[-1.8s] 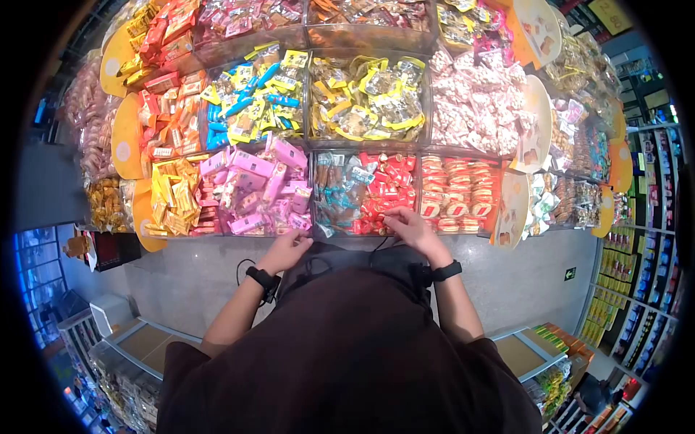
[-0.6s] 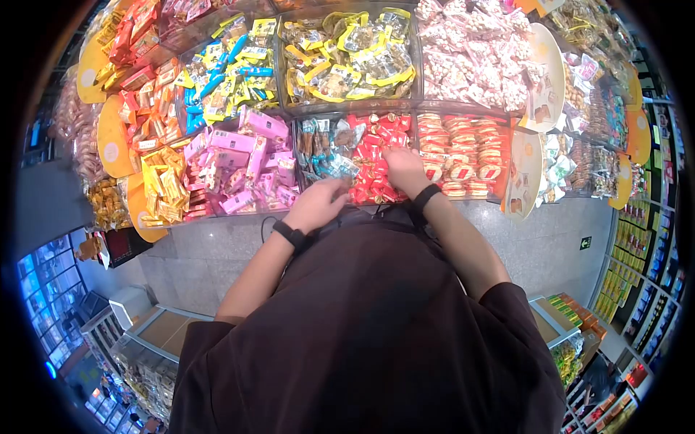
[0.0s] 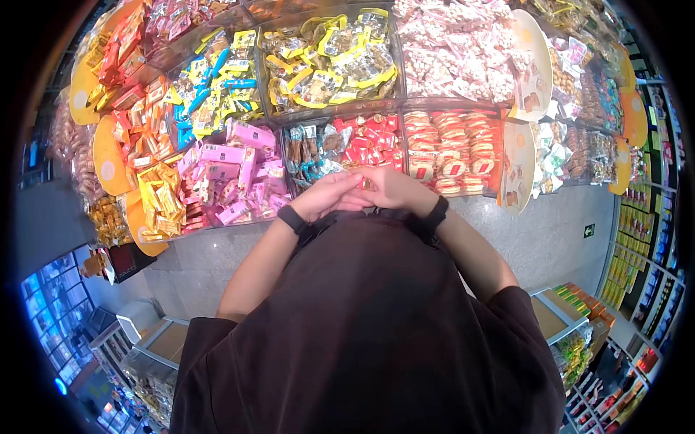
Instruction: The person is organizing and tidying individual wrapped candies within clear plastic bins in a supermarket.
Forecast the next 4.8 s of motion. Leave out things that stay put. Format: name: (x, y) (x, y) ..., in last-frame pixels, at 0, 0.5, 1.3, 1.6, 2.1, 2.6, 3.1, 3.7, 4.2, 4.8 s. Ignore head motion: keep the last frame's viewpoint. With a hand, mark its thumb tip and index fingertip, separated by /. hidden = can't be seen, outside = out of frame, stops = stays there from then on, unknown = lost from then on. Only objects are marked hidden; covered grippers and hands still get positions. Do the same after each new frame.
handful of red wrapped candies: (361, 182) (326, 170) (354, 179) (354, 184) (334, 181) (333, 179) (335, 181) (334, 180) (332, 181) (322, 191)
left hand: (357, 176)/(365, 181) (329, 170)/(328, 162) (355, 185)/(357, 165) (360, 181)/(367, 170) (331, 170)/(337, 163) (335, 168)/(339, 167) (335, 169)/(338, 170) (333, 167)/(337, 168) (334, 164)/(338, 167) (327, 185)/(329, 190)
right hand: (354, 195)/(350, 176) (393, 151)/(387, 142) (371, 192)/(358, 163) (362, 201)/(349, 163) (361, 149)/(366, 118) (376, 170)/(364, 155) (365, 151)/(368, 122) (369, 153)/(369, 136) (375, 177)/(375, 159) (350, 196)/(343, 197)

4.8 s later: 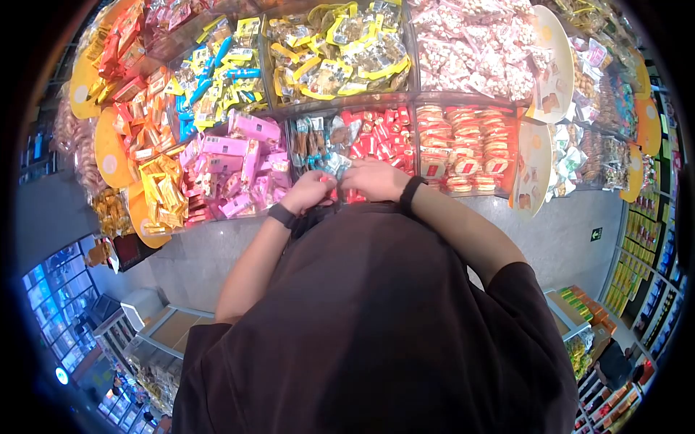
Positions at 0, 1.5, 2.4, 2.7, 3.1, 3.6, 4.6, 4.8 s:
left hand: (334, 178)/(336, 184) (322, 165)/(338, 165) (338, 157)/(361, 158) (333, 164)/(351, 170) (316, 176)/(331, 181) (323, 171)/(339, 176) stops
right hand: (358, 190)/(351, 191) (381, 153)/(386, 143) (352, 197)/(346, 162) (361, 190)/(363, 153) (377, 176)/(375, 151) (357, 179)/(354, 140) (365, 168)/(358, 152) (364, 167)/(361, 149)

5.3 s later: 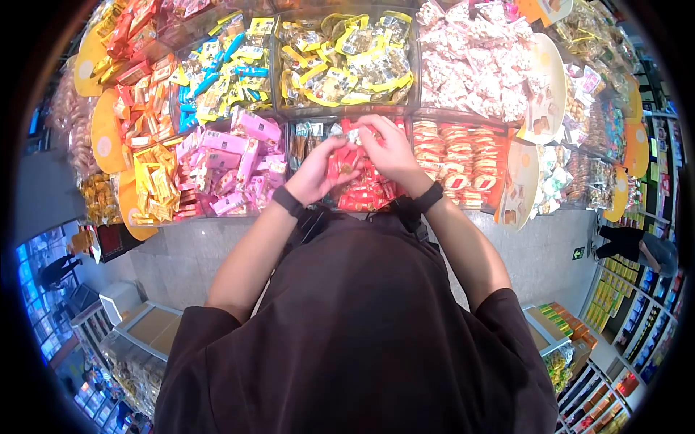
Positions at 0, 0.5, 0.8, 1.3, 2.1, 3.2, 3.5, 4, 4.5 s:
handful of red wrapped candies: (346, 158) (349, 59) (350, 66) (353, 75) stops
left hand: (339, 140)/(354, 149) (363, 60)/(358, 65) (361, 69)/(349, 55) (326, 73)/(324, 53) (381, 215)/(372, 179) (371, 195)/(368, 175) (367, 193)/(369, 177) (367, 193)/(371, 182) (365, 195)/(372, 183)
right hand: (361, 133)/(361, 122) (360, 63)/(359, 49) (357, 80)/(354, 52) (392, 75)/(385, 54) (385, 210)/(371, 163) (378, 188)/(371, 168) (380, 184)/(372, 167) (378, 178)/(372, 165) (378, 173)/(371, 160)

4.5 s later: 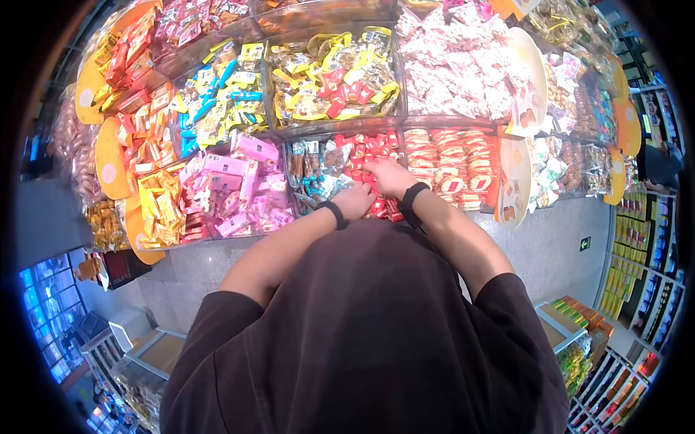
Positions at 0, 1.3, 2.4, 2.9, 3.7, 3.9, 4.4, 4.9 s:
handful of red wrapped candies: (372, 169) (371, 69) (366, 90) (382, 91) stops
left hand: (364, 207)/(370, 195) (368, 201)/(370, 190) (338, 91)/(329, 67) (358, 178)/(359, 155) (360, 161)/(360, 141) (363, 170)/(361, 144) (362, 170)/(363, 143) (361, 189)/(360, 150)
right hand: (375, 184)/(366, 172) (364, 72)/(364, 56) (354, 92)/(349, 65) (374, 167)/(374, 140) (366, 178)/(372, 142) (373, 169)/(375, 145) (379, 172)/(372, 146) (374, 183)/(363, 139)

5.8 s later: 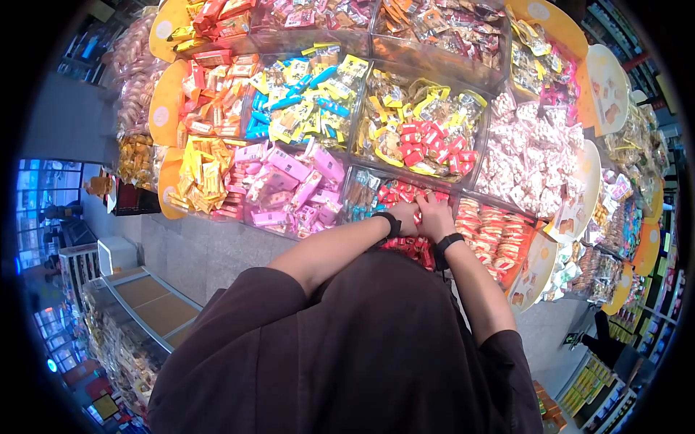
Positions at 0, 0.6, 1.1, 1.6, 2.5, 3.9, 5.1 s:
handful of red wrapped candies: hidden (413, 208) (400, 177) (394, 128) (390, 124) (390, 124) hidden
handful of red wrapped candies: (421, 212) (425, 212) (436, 202) (437, 132) (443, 132) (443, 132) hidden
handful of red wrapped candies: hidden hidden hidden hidden hidden (400, 218) (389, 131)
handful of red wrapped candies: hidden hidden hidden hidden hidden (420, 231) (457, 162)
left hand: (415, 236)/(414, 212) (421, 220)/(419, 215) (414, 188)/(415, 181) (427, 146)/(418, 113) (412, 243)/(417, 223) (404, 253)/(417, 225) (413, 150)/(408, 146)
right hand: (418, 223)/(419, 199) (416, 223)/(415, 203) (431, 213)/(432, 198) (433, 145)/(431, 122) (416, 240)/(418, 218) (411, 253)/(416, 239) (454, 168)/(471, 161)

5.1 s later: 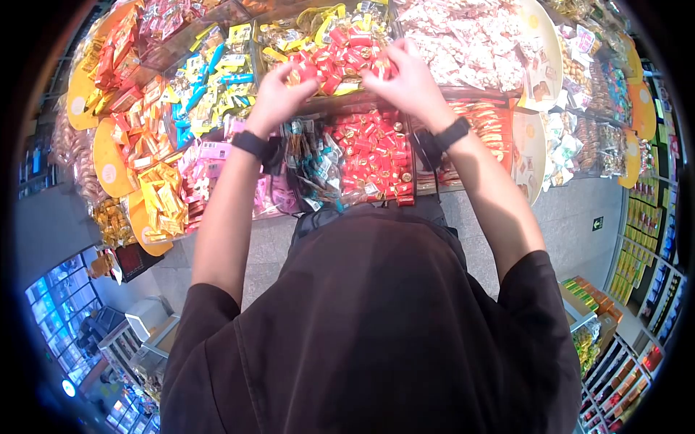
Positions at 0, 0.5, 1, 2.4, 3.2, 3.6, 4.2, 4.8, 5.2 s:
handful of red wrapped candies: (301, 72) (297, 38) (281, 70) (286, 60) stops
handful of red wrapped candies: (381, 67) (346, 33) (367, 38) (372, 30) stops
bunch of blue and clear snack packets: (324, 166) (324, 166) (324, 166) (324, 166) (326, 151) (324, 153) (324, 155) (306, 146) (308, 141)
left hand: (316, 73)/(310, 73) (323, 52)/(310, 40) (287, 75)/(284, 62) (322, 183)/(316, 178) (310, 191)/(298, 181) (314, 194)/(308, 192) (321, 183)/(308, 167) (322, 183)/(298, 168) (320, 183)/(295, 162)
right hand: (364, 68)/(383, 54) (334, 39)/(347, 19) (364, 52)/(368, 32) (353, 150)/(354, 138) (320, 168)/(336, 140) (321, 163)/(332, 145) (324, 172)/(336, 143) (287, 156)/(327, 122) (303, 154)/(327, 122)

